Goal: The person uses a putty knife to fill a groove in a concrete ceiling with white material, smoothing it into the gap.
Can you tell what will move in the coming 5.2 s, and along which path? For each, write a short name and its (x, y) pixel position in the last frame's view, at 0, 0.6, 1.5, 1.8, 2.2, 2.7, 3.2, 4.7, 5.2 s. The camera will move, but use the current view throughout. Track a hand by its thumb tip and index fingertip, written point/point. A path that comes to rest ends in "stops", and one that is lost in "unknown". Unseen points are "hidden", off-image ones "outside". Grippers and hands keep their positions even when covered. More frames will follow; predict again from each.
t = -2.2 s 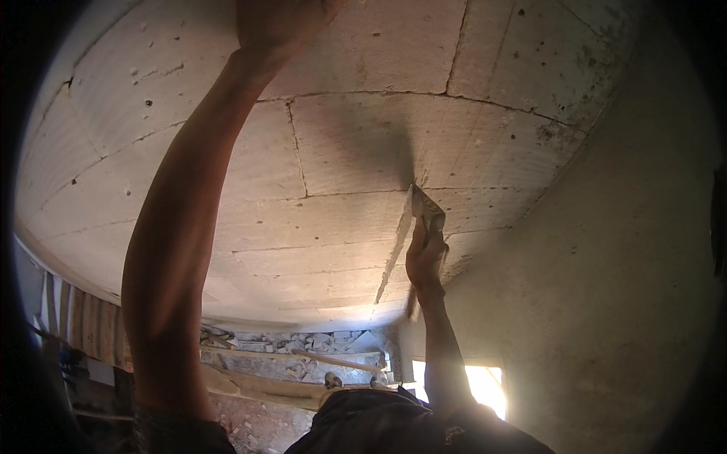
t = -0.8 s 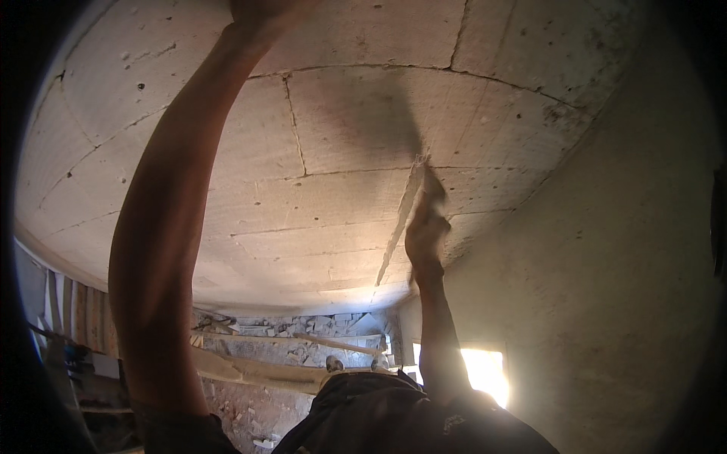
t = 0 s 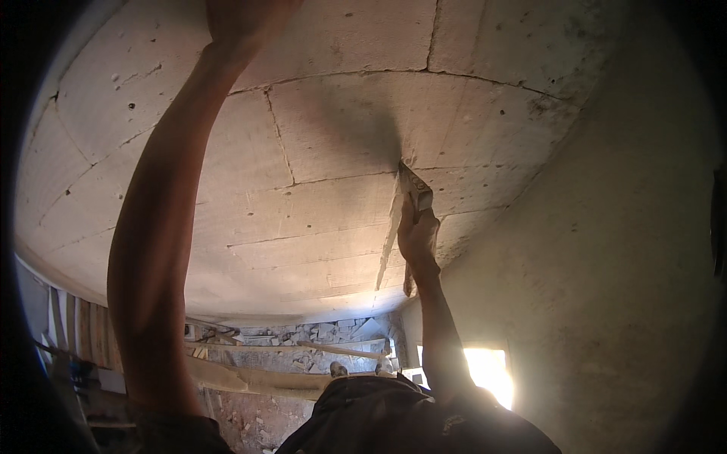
metal putty knife: (416, 190) (441, 216) (427, 194) (425, 192) (419, 190) (423, 205) (413, 193) (418, 191) (425, 196)
right hand: (411, 206)/(413, 205) (409, 213)/(422, 202) (415, 210)/(424, 197) (414, 206)/(421, 203) (412, 198)/(422, 182) (406, 210)/(414, 193) (406, 212)/(416, 209) (413, 213)/(419, 207) (406, 206)/(416, 194)

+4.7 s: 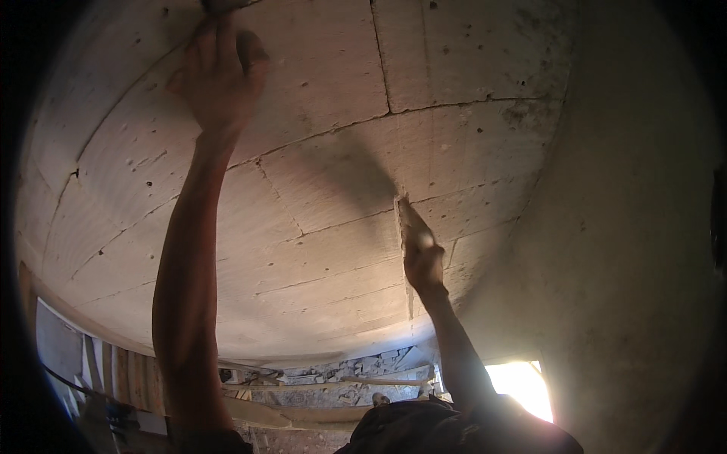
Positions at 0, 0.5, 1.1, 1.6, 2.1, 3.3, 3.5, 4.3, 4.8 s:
metal putty knife: (415, 224) (423, 227) (415, 218) (426, 227) (436, 230) (407, 217) (439, 239) (439, 220) (411, 218)
left hand: (254, 49)/(231, 14) (248, 49)/(229, 12) (253, 49)/(233, 14) (245, 55)/(220, 19) (255, 48)/(225, 13) (252, 47)/(230, 9) (255, 48)/(235, 12) (247, 50)/(216, 10) (251, 49)/(224, 10)
right hand: (413, 245)/(418, 238) (406, 240)/(414, 227) (408, 232)/(417, 221) (407, 237)/(415, 222) (415, 232)/(420, 226) (406, 228)/(408, 231) (411, 233)/(415, 227) (425, 241)/(426, 236) (412, 237)/(416, 231)

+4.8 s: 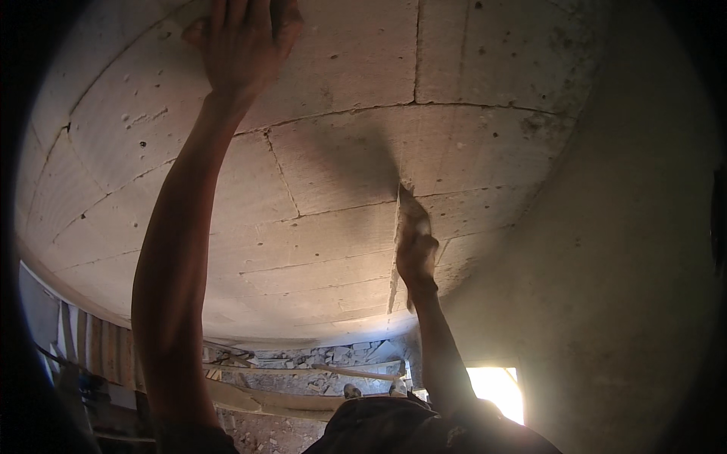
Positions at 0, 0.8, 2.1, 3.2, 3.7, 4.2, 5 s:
metal putty knife: (413, 211) (410, 208) (431, 215) (410, 212) (425, 224) (426, 225) (448, 226)
left hand: (283, 11)/outside (285, 8)/outside (303, 5)/outside (281, 11)/outside (279, 14)/outside (282, 13)/outside (285, 17)/outside
right hand: (413, 231)/(416, 226) (405, 223)/(412, 215) (417, 230)/(424, 212) (404, 224)/(410, 215) (414, 234)/(416, 225) (413, 230)/(416, 219) (418, 231)/(429, 220)

